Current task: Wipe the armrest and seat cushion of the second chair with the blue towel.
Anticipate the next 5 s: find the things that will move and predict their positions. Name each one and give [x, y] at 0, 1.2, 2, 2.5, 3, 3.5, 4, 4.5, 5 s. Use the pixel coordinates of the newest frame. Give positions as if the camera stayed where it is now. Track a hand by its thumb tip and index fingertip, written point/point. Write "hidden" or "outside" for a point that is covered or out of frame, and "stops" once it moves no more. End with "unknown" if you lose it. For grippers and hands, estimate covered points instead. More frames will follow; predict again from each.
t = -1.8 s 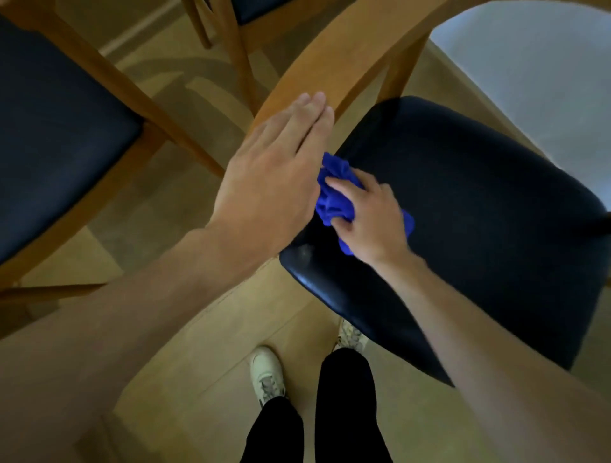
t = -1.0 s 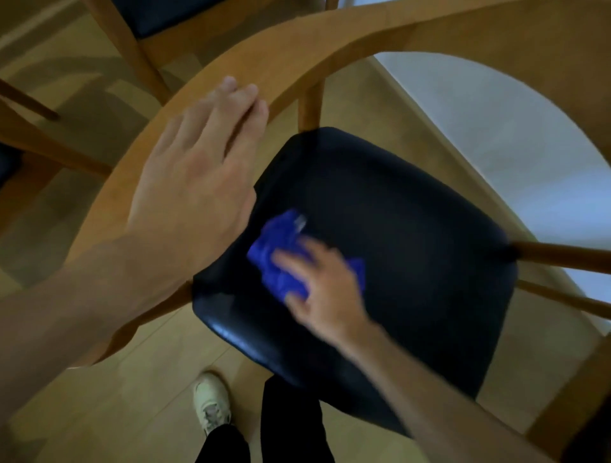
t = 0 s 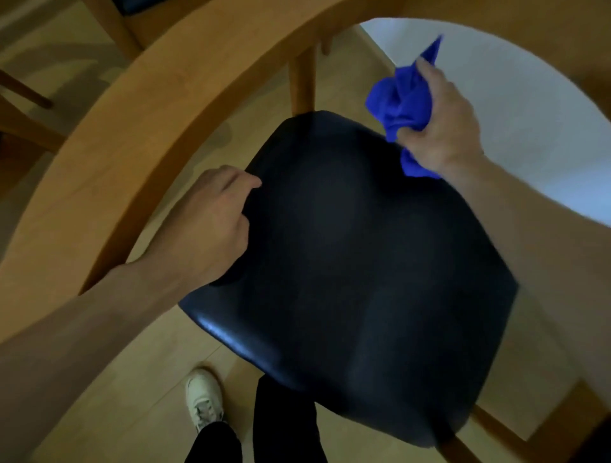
blue towel: [409, 110] [255, 285] [338, 244] [399, 162] [386, 208] [320, 383] [337, 397] [378, 433] [424, 229]
left hand: [237, 210]/[255, 181] [174, 310]/[197, 266] [292, 221]/[310, 172] [293, 246]/[313, 200] [283, 270]/[300, 224] [261, 316]/[284, 272] [258, 349]/[284, 300] [282, 347]/[312, 306] [321, 315]/[347, 274]
right hand: [400, 130]/[417, 67] [250, 309]/[244, 266] [332, 269]/[329, 229] [394, 164]/[403, 139] [399, 222]/[395, 185] [330, 410]/[295, 387] [345, 437]/[311, 422] [376, 453]/[340, 425] [427, 249]/[430, 220]

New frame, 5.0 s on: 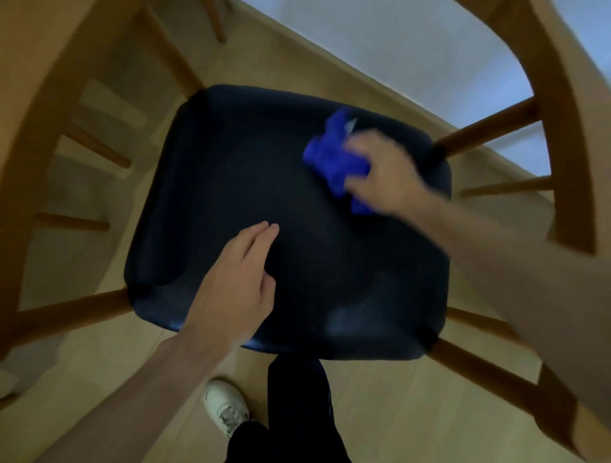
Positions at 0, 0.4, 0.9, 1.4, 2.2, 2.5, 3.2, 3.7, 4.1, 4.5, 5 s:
blue towel: [339, 162] [339, 186] [302, 340] [293, 366] [447, 295] [443, 281] [416, 273] [417, 243] [409, 126] [320, 120] [226, 91]
left hand: [262, 270]/[273, 224] [262, 272]/[269, 228] [270, 279]/[283, 233] [268, 329]/[285, 285] [342, 276]/[363, 238] [366, 230]/[386, 191] [346, 216]/[371, 181] [300, 172]/[324, 137] [267, 156]/[286, 116] [229, 143]/[242, 102] [174, 145]/[181, 108]
right hand: [346, 179]/[343, 152] [354, 195]/[345, 157] [316, 358]/[296, 316] [278, 384]/[296, 343] [430, 288]/[488, 296] [424, 265]/[477, 277] [397, 265]/[449, 270] [398, 249]/[446, 239] [397, 133]/[432, 105] [320, 128]/[332, 91] [219, 92]/[224, 68]

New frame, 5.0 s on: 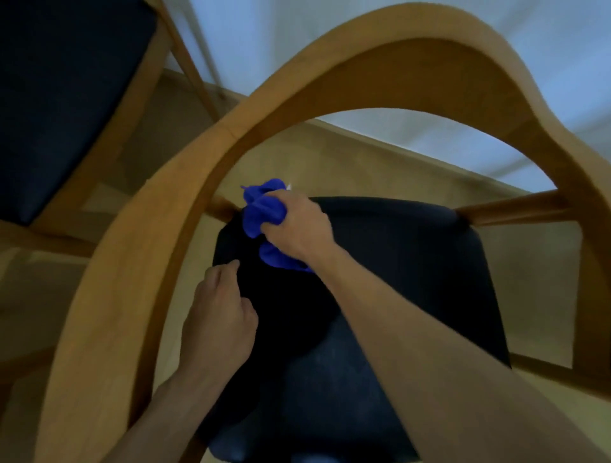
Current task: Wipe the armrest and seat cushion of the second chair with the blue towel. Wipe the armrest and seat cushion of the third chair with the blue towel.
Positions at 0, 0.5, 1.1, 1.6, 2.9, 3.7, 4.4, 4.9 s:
blue towel: [269, 221] [341, 283] hidden hidden hidden [75, 397] [287, 110] [294, 128]
left hand: [239, 292]/[238, 254] [340, 286]/[309, 248] unknown
right hand: [265, 226]/[264, 199] [359, 264]/[335, 240] unknown

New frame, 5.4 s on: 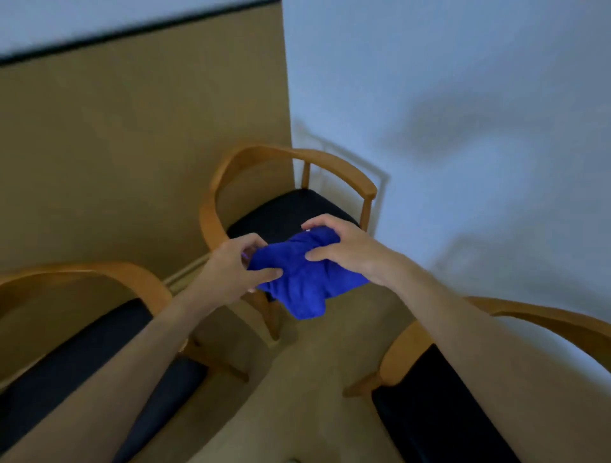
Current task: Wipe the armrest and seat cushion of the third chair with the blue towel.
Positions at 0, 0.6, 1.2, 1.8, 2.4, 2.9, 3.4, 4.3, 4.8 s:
blue towel: [305, 270] outside hidden outside outside outside outside outside outside
left hand: [284, 271]/[276, 256] outside unknown
right hand: [306, 253]/[300, 228] outside unknown

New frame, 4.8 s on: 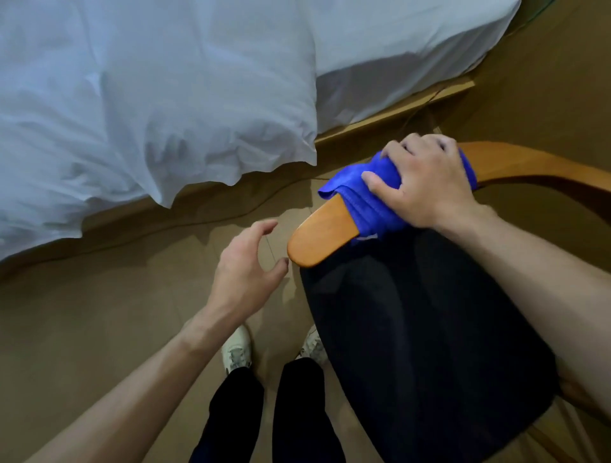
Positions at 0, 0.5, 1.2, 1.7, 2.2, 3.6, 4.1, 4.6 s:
blue towel: [391, 191] [357, 201] [406, 179] [394, 186] [500, 177] [566, 186] outside outside
left hand: [289, 260]/[277, 217] [257, 251]/[252, 199] [292, 207]/[286, 181] [340, 179]/[337, 165] [470, 132]/[447, 120] [521, 157]/[485, 150] [512, 163]/[484, 152] [580, 216]/outside
right hand: [365, 169]/[386, 162] [329, 196]/[351, 182] [366, 161]/[391, 161] [369, 182]/[385, 165] [484, 129]/[488, 146] [542, 197]/[560, 161] [606, 218]/outside outside

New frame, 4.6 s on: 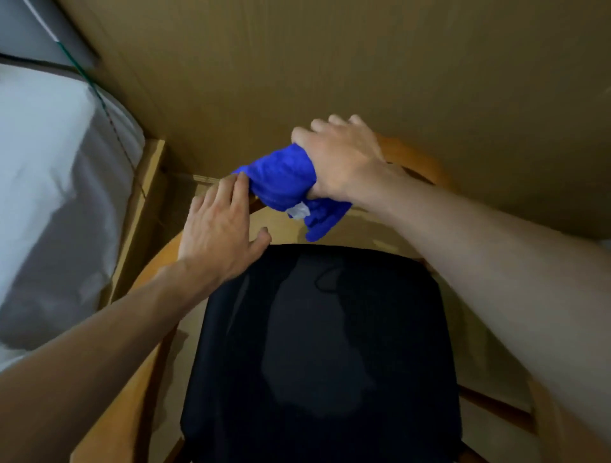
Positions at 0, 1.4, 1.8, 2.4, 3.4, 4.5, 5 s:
blue towel: [298, 183] [324, 165] [244, 206] [383, 178] [485, 263] [558, 362] [543, 313]
left hand: [268, 228]/[242, 176] [282, 200]/[260, 105] [225, 252]/[196, 208] [370, 174]/[365, 135] [468, 244]/[488, 230] [521, 295]/[553, 264] [522, 324]/[543, 293]
right hand: [304, 190]/[298, 145] [321, 182]/[322, 149] [232, 211]/[223, 201] [368, 186]/[393, 139] [478, 269]/[508, 247] [530, 383]/[597, 345] [505, 319]/[563, 281]

